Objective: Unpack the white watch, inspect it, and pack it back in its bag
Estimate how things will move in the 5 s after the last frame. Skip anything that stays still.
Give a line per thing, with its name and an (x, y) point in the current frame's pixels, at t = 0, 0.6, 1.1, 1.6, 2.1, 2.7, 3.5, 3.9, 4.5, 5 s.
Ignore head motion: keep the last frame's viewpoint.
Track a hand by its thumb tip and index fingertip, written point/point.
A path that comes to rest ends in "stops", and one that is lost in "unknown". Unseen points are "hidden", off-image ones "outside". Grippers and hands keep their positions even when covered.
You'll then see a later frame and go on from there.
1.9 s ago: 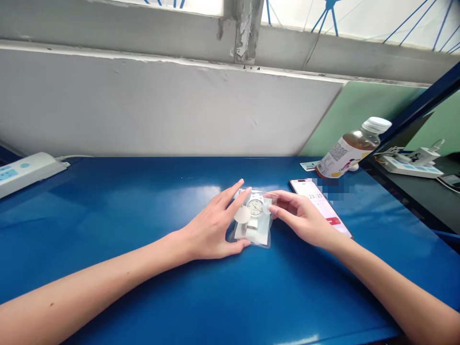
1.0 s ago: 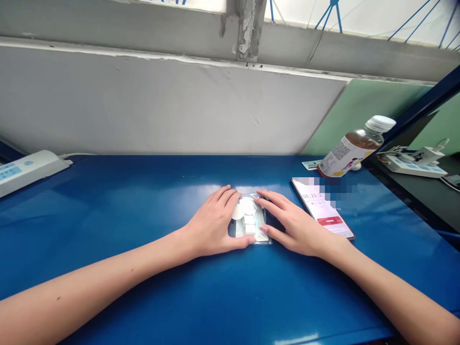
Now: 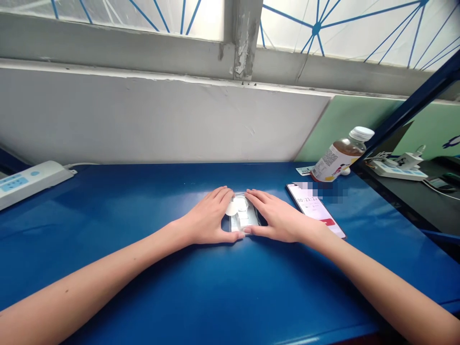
left hand: (243, 237)/(238, 202) (243, 237)/(239, 197) (244, 235)/(240, 196) (245, 235)/(240, 196) (240, 222)/(239, 192) (235, 210)/(240, 197) (227, 232)/(225, 198) (226, 232)/(225, 197) (226, 230)/(228, 198) (226, 224)/(227, 200)
right hand: (245, 233)/(244, 196) (244, 225)/(243, 194) (245, 225)/(243, 194) (245, 225)/(245, 194) (253, 212)/(250, 195) (260, 224)/(252, 199) (260, 225)/(252, 195) (261, 225)/(253, 194) (261, 227)/(254, 195) (263, 224)/(250, 200)

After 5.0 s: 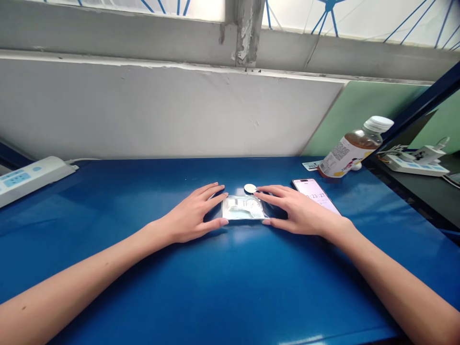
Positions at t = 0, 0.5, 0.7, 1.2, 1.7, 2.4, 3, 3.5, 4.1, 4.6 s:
clear plastic bag with white label: (244, 208) (238, 201) (239, 199) (241, 206) stops
left hand: (228, 222)/(229, 196) (220, 214)/(227, 183) (220, 217)/(227, 186) (226, 224)/(229, 192) (227, 226)/(229, 194) (228, 225)/(229, 195) (228, 224)/(231, 197) stops
right hand: (266, 221)/(253, 196) (265, 208)/(254, 202) (264, 203)/(256, 202) (264, 205)/(255, 187) (260, 224)/(255, 192) (254, 221)/(254, 193) (261, 209)/(250, 196) (266, 208)/(249, 194) stops

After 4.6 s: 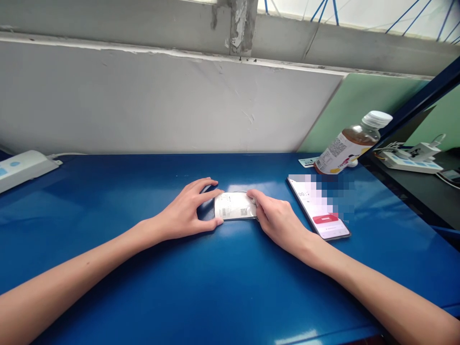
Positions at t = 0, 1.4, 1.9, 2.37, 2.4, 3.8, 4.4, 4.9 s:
clear plastic bag with white label: (236, 205) (232, 204) (228, 206) (227, 207) (227, 207) (226, 210) (226, 209) (227, 206)
right hand: (258, 205)/(247, 194) (258, 204)/(248, 202) (251, 208)/(245, 202) (249, 210)/(245, 197) (249, 209)/(245, 198) (247, 217)/(244, 216) (246, 216)/(243, 210) (249, 214)/(244, 205)

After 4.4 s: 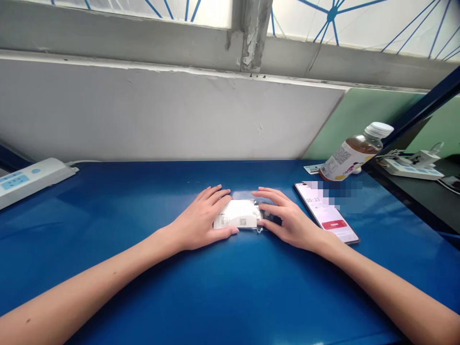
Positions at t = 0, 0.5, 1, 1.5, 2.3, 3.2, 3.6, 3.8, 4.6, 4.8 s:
white wristwatch: hidden hidden (264, 208) (261, 209) (262, 208) (272, 192) (274, 183) (274, 185) (271, 198) (271, 185)
clear plastic bag with white label: (239, 214) (240, 211) (241, 210) (239, 210) (239, 211) (239, 210) (240, 212) (241, 212) (226, 204) (226, 204)
right hand: (259, 221)/(255, 214) (262, 219)/(256, 210) (271, 215)/(265, 207) (259, 216)/(256, 204) (264, 215)/(257, 206) (277, 200)/(271, 192) (281, 191)/(274, 179) (280, 194)/(272, 181) (268, 210)/(263, 192) (261, 203)/(262, 183)

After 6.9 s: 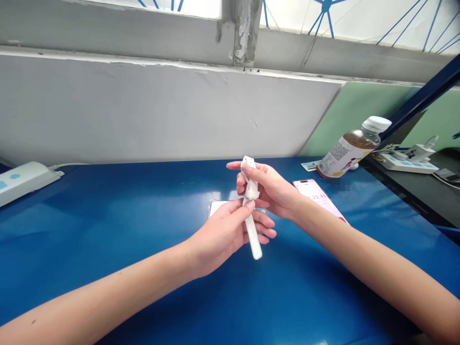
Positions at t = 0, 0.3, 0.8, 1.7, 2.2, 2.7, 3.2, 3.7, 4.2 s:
white wristwatch: (249, 172) (245, 171) (250, 169) (252, 165) (241, 180) (252, 187) (254, 186) (255, 184) (262, 211)
clear plastic bag with white label: (221, 207) (221, 207) (221, 207) (221, 207) (221, 207) (221, 207) (221, 207) (221, 207) (257, 224)
left hand: (260, 200)/(269, 211) (264, 203)/(271, 218) (262, 206)/(273, 218) (248, 184)/(262, 186) (262, 194)/(266, 202) (270, 203)/(273, 216) (269, 203)/(274, 223) (249, 197)/(255, 193) (257, 218)/(263, 208)
right hand: (241, 163)/(228, 166) (235, 172)/(219, 180) (239, 165)/(223, 167) (251, 152)/(242, 151) (236, 170)/(229, 174) (247, 154)/(225, 163) (260, 139)/(224, 168) (269, 183)/(251, 170) (278, 221)/(261, 210)

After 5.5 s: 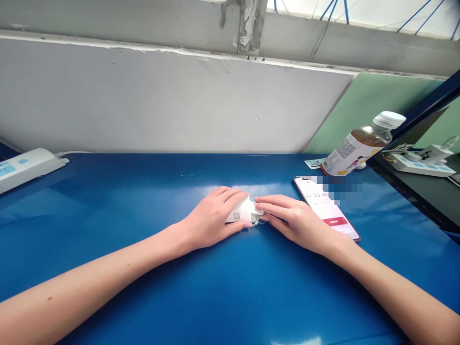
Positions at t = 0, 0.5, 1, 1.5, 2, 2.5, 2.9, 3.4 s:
right hand: (266, 217)/(253, 210) (263, 211)/(256, 208) (263, 220)/(254, 208) (262, 221)/(252, 203) (264, 217)/(255, 206) (261, 222)/(247, 206) stops

